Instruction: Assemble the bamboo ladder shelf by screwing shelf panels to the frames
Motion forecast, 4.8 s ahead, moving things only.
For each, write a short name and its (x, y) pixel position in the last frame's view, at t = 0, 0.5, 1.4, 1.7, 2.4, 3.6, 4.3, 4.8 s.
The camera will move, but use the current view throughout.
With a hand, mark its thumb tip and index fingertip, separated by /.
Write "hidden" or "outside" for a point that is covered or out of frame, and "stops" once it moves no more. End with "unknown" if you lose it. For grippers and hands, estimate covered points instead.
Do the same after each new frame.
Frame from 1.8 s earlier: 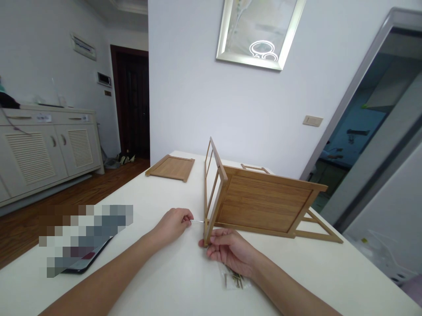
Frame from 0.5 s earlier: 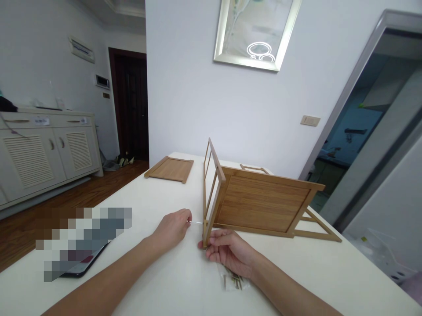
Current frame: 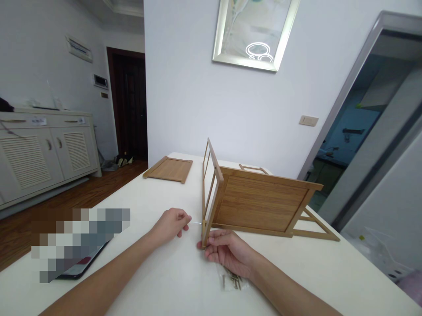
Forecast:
right hand: (209, 241)/(207, 241) (209, 242)/(205, 241) (209, 242)/(206, 242) (208, 240)/(205, 241) (209, 241)/(206, 241) (208, 241)/(206, 242) (199, 239)/(203, 227) (200, 238)/(203, 227)

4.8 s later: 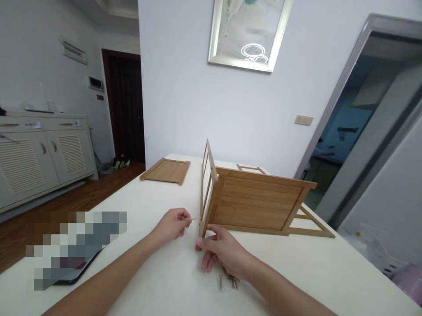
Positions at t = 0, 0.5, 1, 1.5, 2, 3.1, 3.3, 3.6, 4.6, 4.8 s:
small metal hex key: (194, 219) (198, 222) (198, 224) (200, 227) hidden hidden hidden hidden hidden (191, 205)
bamboo shelf panel: (256, 202) (256, 202) (256, 202) (256, 202) (253, 207) (252, 210) stops
left hand: (193, 218)/(189, 223) (197, 222)/(195, 224) (196, 224)/(195, 227) (198, 227)/(196, 229) (198, 224)/(196, 228) (204, 217)/(200, 225) (207, 218)/(204, 231) (205, 216)/(203, 232) (199, 211)/(197, 223) (192, 206)/(189, 213)
right hand: (197, 239)/(200, 228) (196, 235)/(194, 225) (197, 238)/(197, 239) (199, 245)/(197, 239) (303, 201)/(309, 196) (302, 216)/(298, 224) (302, 216)/(298, 224) (301, 216)/(298, 225) (298, 214)/(296, 224) (303, 214)/(299, 223)

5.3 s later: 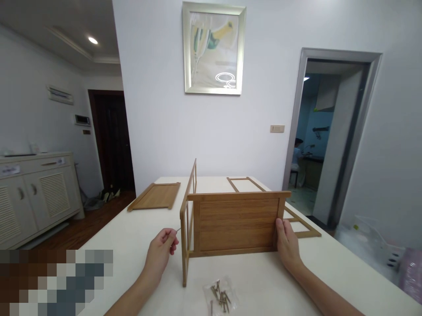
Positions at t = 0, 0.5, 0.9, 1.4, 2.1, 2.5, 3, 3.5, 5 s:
small metal hex key: (178, 230) (180, 230) (178, 226) (170, 194) (175, 183) (182, 191) stops
bamboo ladder side frame: (189, 213) (189, 213) (189, 213) (189, 213) (189, 201) (190, 207) (190, 208) (189, 209) (190, 212)
bamboo shelf panel: (237, 223) (243, 223) (244, 222) (238, 224) (241, 210) (240, 216) (240, 215) (239, 216) (238, 220)
left hand: (177, 230)/(176, 236) (176, 226)/(177, 233) (173, 224)/(175, 231) (165, 195)/(169, 202) (168, 179)/(169, 179) (175, 187)/(176, 183) (175, 188)/(176, 184) (175, 190)/(177, 185) (181, 187)/(175, 193)
right hand: (279, 219)/(279, 230) (274, 219)/(276, 229) (274, 219)/(273, 225) (282, 214)/(288, 209) (194, 196)/(188, 190) (195, 196)/(191, 190) stops

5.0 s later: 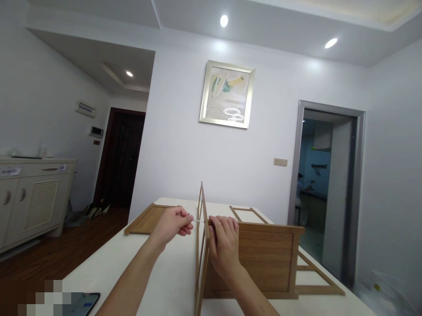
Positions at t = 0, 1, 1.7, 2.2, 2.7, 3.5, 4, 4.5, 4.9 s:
left hand: (197, 215)/(189, 220) (200, 214)/(194, 222) (194, 210)/(193, 216) (195, 211)/(193, 217) (196, 213)/(192, 217) (198, 220)/(195, 218) (194, 215)/(194, 218) (195, 225)/(197, 214) (194, 227)/(195, 219)

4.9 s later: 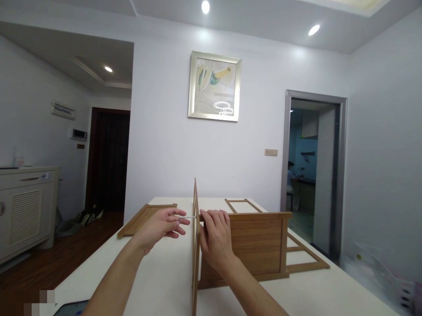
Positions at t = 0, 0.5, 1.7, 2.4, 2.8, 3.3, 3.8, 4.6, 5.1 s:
left hand: (185, 223)/(186, 215) (184, 220)/(184, 218) (185, 213)/(183, 221) (186, 211)/(179, 221) (186, 212)/(180, 220) (187, 211)/(181, 219) (185, 209)/(181, 224) stops
right hand: (204, 225)/(199, 211) (203, 225)/(198, 212) (204, 223)/(199, 214) (205, 224)/(200, 220) stops

